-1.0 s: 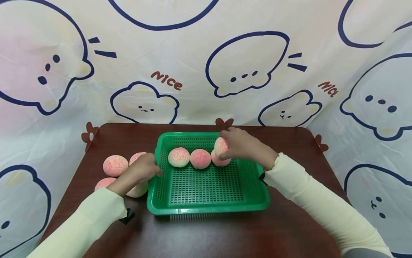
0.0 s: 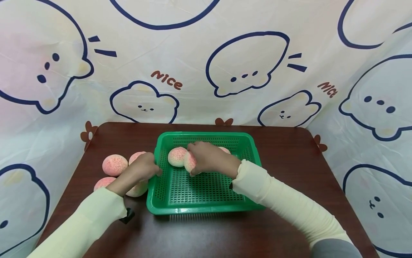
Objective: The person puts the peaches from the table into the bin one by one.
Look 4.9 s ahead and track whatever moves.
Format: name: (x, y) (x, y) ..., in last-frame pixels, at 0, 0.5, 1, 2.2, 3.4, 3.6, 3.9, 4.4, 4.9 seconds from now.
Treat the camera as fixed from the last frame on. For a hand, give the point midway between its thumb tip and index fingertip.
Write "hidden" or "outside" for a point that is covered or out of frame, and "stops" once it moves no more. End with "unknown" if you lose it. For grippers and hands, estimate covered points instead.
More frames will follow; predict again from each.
pink and cream peach: (192, 162) (187, 168) (185, 175) (185, 177) (187, 175) stops
right hand: (185, 164) (179, 170) (178, 178) (178, 181) (182, 165) (198, 153) (231, 142) (248, 151) (248, 151)

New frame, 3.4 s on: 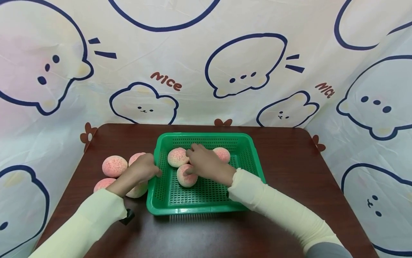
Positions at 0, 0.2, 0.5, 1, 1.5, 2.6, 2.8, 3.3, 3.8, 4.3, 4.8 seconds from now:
pink and cream peach: (137, 159) (137, 159) (137, 159) (137, 159) (137, 159) (137, 159) (137, 159) (145, 161) (145, 161) (144, 155) (143, 145)
left hand: (155, 174) (155, 174) (155, 174) (155, 173) (155, 173) (143, 150) (146, 152) (147, 159) (145, 160) (142, 155) (140, 146)
right hand: (182, 166) (197, 154) (230, 143) (247, 151) stops

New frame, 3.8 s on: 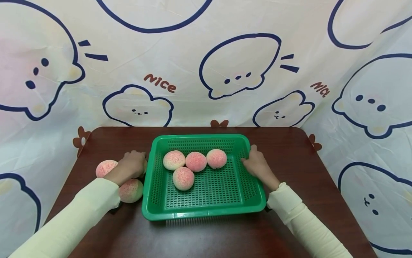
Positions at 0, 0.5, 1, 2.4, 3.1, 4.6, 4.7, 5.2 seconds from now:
pink and cream peach: (138, 166) (137, 160) (135, 151) (173, 143) (198, 156) (212, 179) stops
left hand: (140, 164) (137, 159) (134, 150) (173, 145) (199, 158) (213, 182) stops

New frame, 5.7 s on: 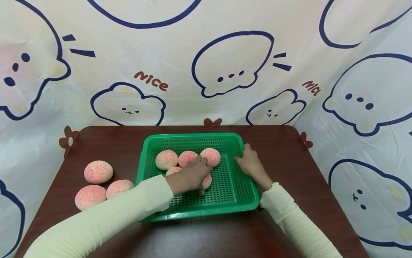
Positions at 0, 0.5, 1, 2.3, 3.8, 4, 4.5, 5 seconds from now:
pink and cream peach: (99, 172) (99, 172) (99, 172) (99, 172) (101, 170) (101, 164) (104, 151) (113, 147)
left hand: (204, 183) (199, 176) (175, 152) (92, 157) (99, 167) (98, 161) (102, 148) (116, 144)

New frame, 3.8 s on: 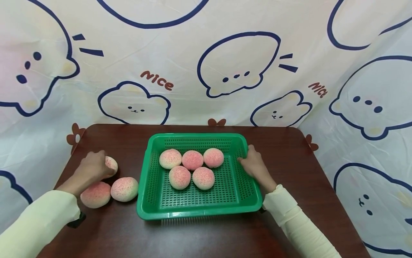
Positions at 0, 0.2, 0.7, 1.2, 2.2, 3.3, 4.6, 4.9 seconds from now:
pink and cream peach: (107, 167) (107, 161) (110, 148) (120, 144) (151, 164) (165, 191) (167, 196) (167, 196)
left hand: (104, 164) (104, 158) (108, 146) (121, 142) (154, 164) (165, 193) stops

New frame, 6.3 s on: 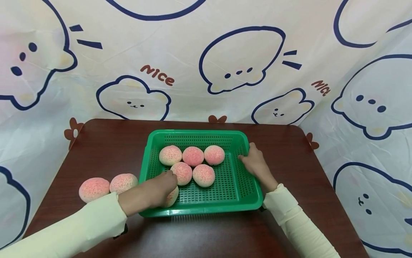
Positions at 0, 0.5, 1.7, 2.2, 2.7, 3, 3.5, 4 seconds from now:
left hand: (165, 195) (164, 197) (163, 198) (162, 195) (159, 176) (143, 156) (122, 173) (126, 184)

